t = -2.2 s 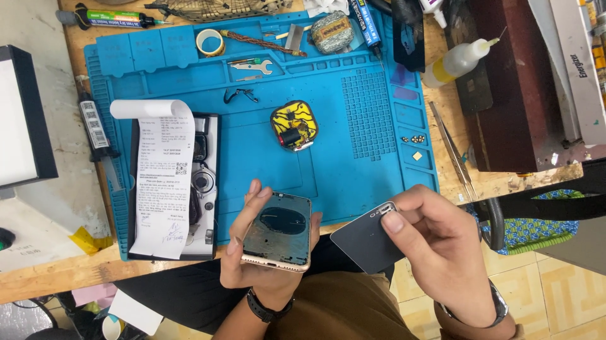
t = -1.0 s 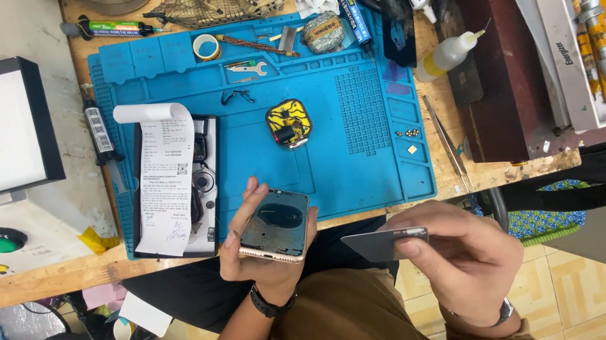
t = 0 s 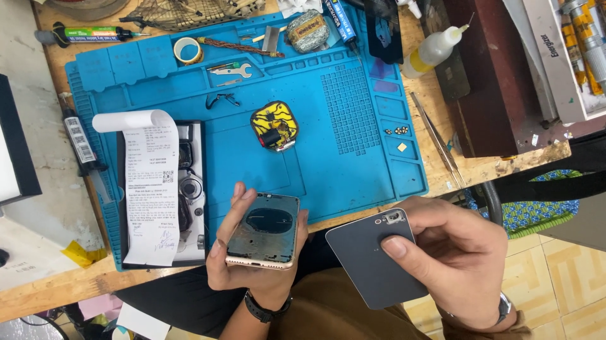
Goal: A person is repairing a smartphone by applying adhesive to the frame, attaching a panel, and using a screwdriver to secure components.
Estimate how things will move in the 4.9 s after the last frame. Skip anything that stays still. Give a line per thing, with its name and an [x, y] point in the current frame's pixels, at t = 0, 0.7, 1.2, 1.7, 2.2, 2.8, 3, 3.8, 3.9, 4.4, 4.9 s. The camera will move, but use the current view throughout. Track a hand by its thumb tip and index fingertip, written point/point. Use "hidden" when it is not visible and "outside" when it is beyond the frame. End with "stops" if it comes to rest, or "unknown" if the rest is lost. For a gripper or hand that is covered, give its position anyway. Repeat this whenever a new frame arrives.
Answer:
white and gold smartphone: [264, 229] [265, 231] [264, 234] [254, 238] [280, 239] [280, 238] [274, 236] [274, 217] [275, 216] [275, 206] [268, 208]
dark grey phone back panel: [376, 259] [372, 256] [392, 192] [351, 111] stops
thin metal razor blade: [271, 39] [271, 39] [271, 39] [271, 39] [271, 39] [278, 42] [276, 50] [405, 203] [391, 211] [320, 213] [302, 207]
left hand: [311, 215]/[222, 245] [311, 215]/[224, 245] [308, 220]/[225, 247] [300, 225]/[210, 245] [320, 230]/[239, 242] [314, 227]/[244, 246] [310, 224]/[235, 236] [300, 208]/[229, 211] [300, 207]/[229, 211] [293, 205]/[234, 200] [290, 211]/[240, 201]
right hand: [388, 241]/[394, 225] [383, 236]/[387, 225] [385, 171]/[402, 129] [342, 92]/[342, 51] outside [295, 41]/[286, 40] [286, 44]/[272, 39] [365, 211]/[357, 180] [372, 219]/[357, 209] [297, 216]/[289, 214] [286, 216]/[269, 215]

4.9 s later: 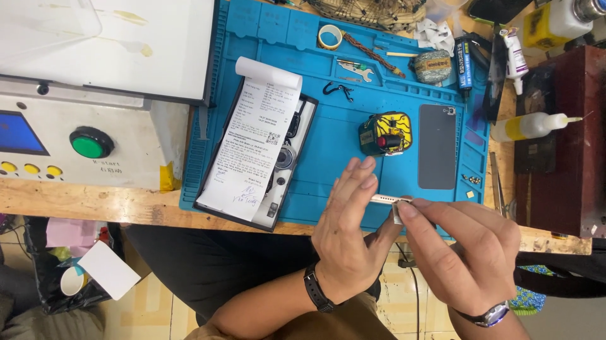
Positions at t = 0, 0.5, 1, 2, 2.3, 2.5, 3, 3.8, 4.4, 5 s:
white and gold smartphone: [390, 200] [389, 198] [385, 214] [387, 221] [401, 226] [407, 217] [414, 207] [411, 219] [406, 209] [415, 207]
thin metal razor blade: [398, 212] [398, 210] [400, 226] [409, 238] [430, 243] [444, 236] [443, 225] [386, 138] [351, 85] [351, 85]
left hand: [402, 210]/[374, 183] [405, 210]/[375, 184] [404, 228]/[373, 210] [410, 237]/[365, 220] [405, 232]/[372, 222] [401, 223]/[373, 212] [417, 225]/[391, 217] [419, 223]/[413, 221] [416, 221]/[429, 225] [411, 220]/[423, 224]
right hand: [412, 213]/[406, 206] [409, 212]/[405, 203] [406, 225]/[407, 208] [409, 238]/[419, 219] [427, 240]/[441, 228] [443, 231]/[457, 222] [454, 222]/[467, 213] [454, 211]/[454, 192] [434, 127]/[430, 127] [458, 234]/[456, 215]

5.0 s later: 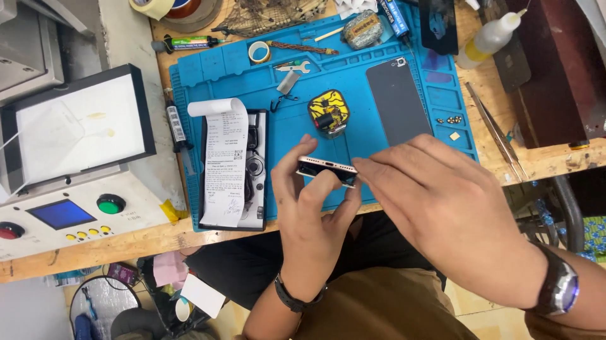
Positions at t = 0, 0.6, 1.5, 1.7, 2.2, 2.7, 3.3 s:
white and gold smartphone: [328, 171] [347, 189] [358, 227] [362, 237] [362, 283] [308, 215] [307, 209]
left hand: [348, 183]/[337, 184] [373, 221]/[369, 189] [344, 229]/[417, 281] [324, 245]/[328, 232] [301, 311]/[330, 224] [298, 242]/[277, 173] [292, 234]/[268, 158]
right hand: [369, 183]/[358, 166] [416, 165]/[393, 124] [366, 230]/[332, 208] [369, 219]/[335, 213] [380, 227]/[334, 271] [348, 255]/[322, 210] [344, 244]/[321, 207]

